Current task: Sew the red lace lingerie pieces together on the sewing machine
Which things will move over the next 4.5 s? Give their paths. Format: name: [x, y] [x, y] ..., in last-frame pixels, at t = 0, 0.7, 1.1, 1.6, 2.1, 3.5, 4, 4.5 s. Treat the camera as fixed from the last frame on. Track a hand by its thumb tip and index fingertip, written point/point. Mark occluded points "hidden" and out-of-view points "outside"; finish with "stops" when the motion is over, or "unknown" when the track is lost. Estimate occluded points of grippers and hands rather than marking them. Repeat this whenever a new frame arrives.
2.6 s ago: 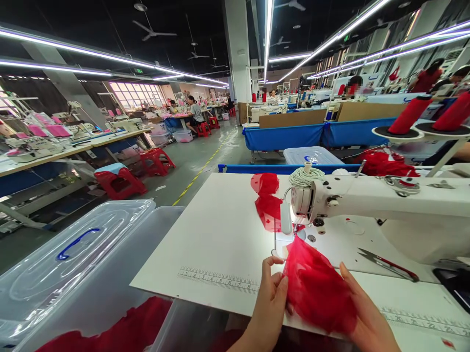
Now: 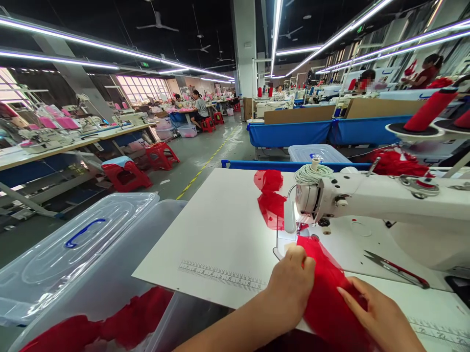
red lace bra cup piece: [327, 291] [324, 290] [316, 285] [312, 282] [308, 271] [311, 270] [312, 272] [308, 265]
left hand: [318, 278]/[312, 279] [309, 267]/[302, 267] [300, 264]/[299, 250] [290, 260]/[298, 260] [296, 243]/[296, 250] [289, 239]/[296, 247] [290, 237]/[295, 245] [300, 239]/[300, 247]
right hand: [339, 289]/[339, 290] [340, 270]/[345, 275] [312, 252]/[305, 258] [309, 249]/[303, 256] [319, 257]/[300, 246] [317, 250]/[305, 250] [317, 250]/[304, 249] [315, 249]/[303, 243]

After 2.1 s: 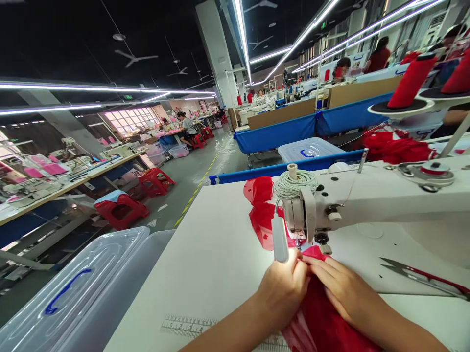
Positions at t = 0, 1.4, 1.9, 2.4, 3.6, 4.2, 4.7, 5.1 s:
red lace bra cup piece: [317, 303] [321, 304] [322, 306] [316, 299] [320, 291] stops
left hand: [297, 267]/[299, 275] [287, 263]/[296, 275] [289, 261]/[295, 272] [299, 263]/[302, 273] [325, 313]/[304, 261] [319, 304]/[297, 289] [337, 339]/[309, 268] [332, 319]/[307, 264]
right hand: [328, 281]/[303, 269] [323, 272]/[310, 273] [323, 272]/[309, 272] [320, 272]/[306, 266] [334, 271]/[313, 269] [328, 274]/[312, 277] [329, 269]/[314, 276] [326, 266]/[313, 268]

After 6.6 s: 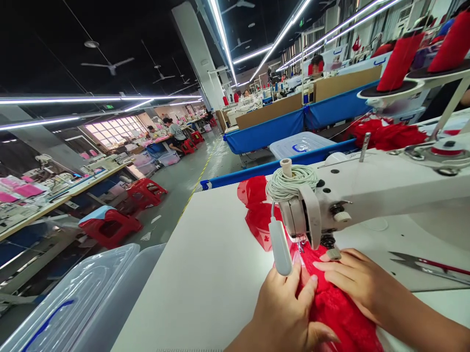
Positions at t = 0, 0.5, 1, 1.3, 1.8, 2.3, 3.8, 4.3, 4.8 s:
red lace bra cup piece: [329, 298] [329, 295] [329, 294] [329, 293] [330, 295] [329, 292] [329, 292] [326, 271] [323, 255]
left hand: [343, 351]/[315, 276] [340, 329]/[309, 269] [329, 305]/[306, 292] [345, 335]/[314, 277] [350, 343]/[311, 272] [337, 319]/[309, 265] [339, 337]/[312, 279] [299, 261]/[305, 272] [304, 252]/[298, 270]
right hand: [343, 275]/[324, 283] [338, 269]/[322, 275] [343, 278]/[322, 285] [344, 278]/[327, 287] [345, 276]/[326, 285] [340, 271]/[328, 281] [359, 300]/[321, 273] [345, 267]/[331, 267] [359, 245]/[348, 242]

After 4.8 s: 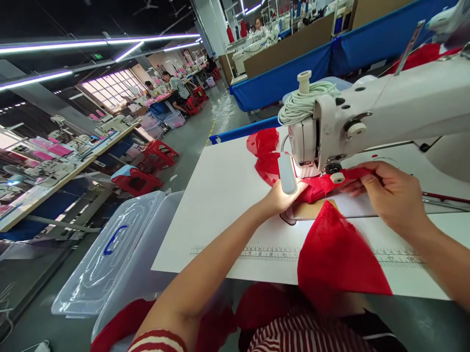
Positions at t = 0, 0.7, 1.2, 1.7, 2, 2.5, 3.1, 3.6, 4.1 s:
red lace bra cup piece: [323, 186] [323, 195] [321, 206] [321, 208] [319, 209] [320, 210] [320, 207] stops
left hand: [306, 184]/[298, 197] [320, 217]/[303, 211] [301, 211]/[304, 216] [326, 239]/[314, 212] [329, 249]/[312, 212] [332, 254]/[314, 209] [324, 236]/[312, 207] [322, 227]/[308, 203] [331, 248]/[308, 202]
right hand: [359, 175]/[349, 175] [341, 203]/[339, 206] [339, 205]/[320, 209] [334, 206]/[320, 211] [335, 207]/[320, 209] [336, 208]/[317, 207] [338, 205]/[322, 206] [342, 204]/[320, 202] [334, 198]/[323, 203]

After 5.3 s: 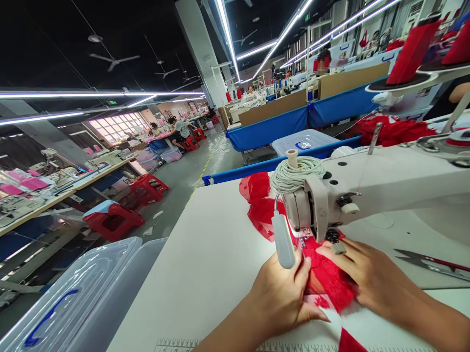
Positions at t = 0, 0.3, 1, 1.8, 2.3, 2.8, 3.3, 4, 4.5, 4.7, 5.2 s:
red lace bra cup piece: [323, 268] [324, 269] [322, 266] [322, 266] [320, 261] [318, 258] [315, 256] [313, 250] [310, 248] [310, 248] [314, 252]
red lace bra cup piece: [350, 343] [350, 343] [350, 343] [350, 343] [350, 343] [350, 343] [350, 343] [338, 343] [332, 340] [330, 338] [343, 341]
left hand: [342, 333]/[309, 265] [347, 334]/[314, 278] [350, 350]/[316, 271] outside/[319, 273] [343, 343]/[314, 266] [339, 318]/[312, 260] [306, 267]/[317, 270] [309, 263]/[309, 280] [310, 264]/[310, 276] [310, 259]/[295, 278] [311, 273]/[314, 285]
right hand: [352, 271]/[322, 260] [358, 272]/[335, 277] [357, 270]/[333, 275] [358, 271]/[328, 271] [349, 265]/[331, 270] [349, 263]/[329, 261] [339, 271]/[318, 267] [336, 269]/[319, 257] [326, 273]/[317, 259] [344, 262]/[327, 254] [344, 265]/[326, 265]

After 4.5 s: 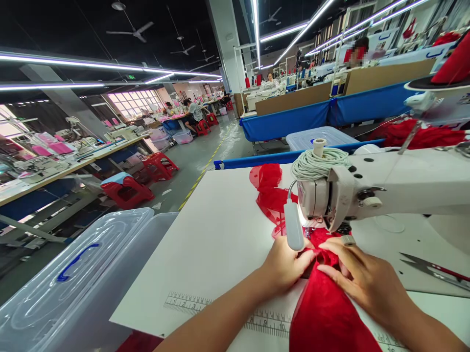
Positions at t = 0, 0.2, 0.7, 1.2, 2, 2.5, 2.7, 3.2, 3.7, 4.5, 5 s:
red lace bra cup piece: [316, 238] [316, 237] [319, 242] [320, 243] [318, 242] [319, 238] [319, 238] [315, 234] [312, 230] [310, 229] [310, 227]
red lace bra cup piece: [329, 313] [327, 311] [339, 316] [339, 316] [339, 316] [341, 305] [342, 306] [340, 306] [337, 301] stops
left hand: [313, 251]/[312, 262] [314, 247]/[297, 261] [313, 260]/[314, 270] [352, 333]/[324, 269] [352, 315]/[319, 257] [353, 333]/[321, 257] [350, 323]/[318, 256] [343, 301]/[315, 248] [354, 317]/[322, 254] [346, 303]/[315, 252] [338, 285]/[315, 250]
right hand: [330, 260]/[322, 248] [348, 254]/[332, 245] [348, 256]/[329, 255] [352, 259]/[334, 262] [347, 254]/[330, 250] [346, 270]/[320, 264] [347, 268]/[324, 269] [339, 261]/[320, 259] [341, 268]/[315, 257] [345, 262]/[318, 257] [343, 259]/[318, 254]

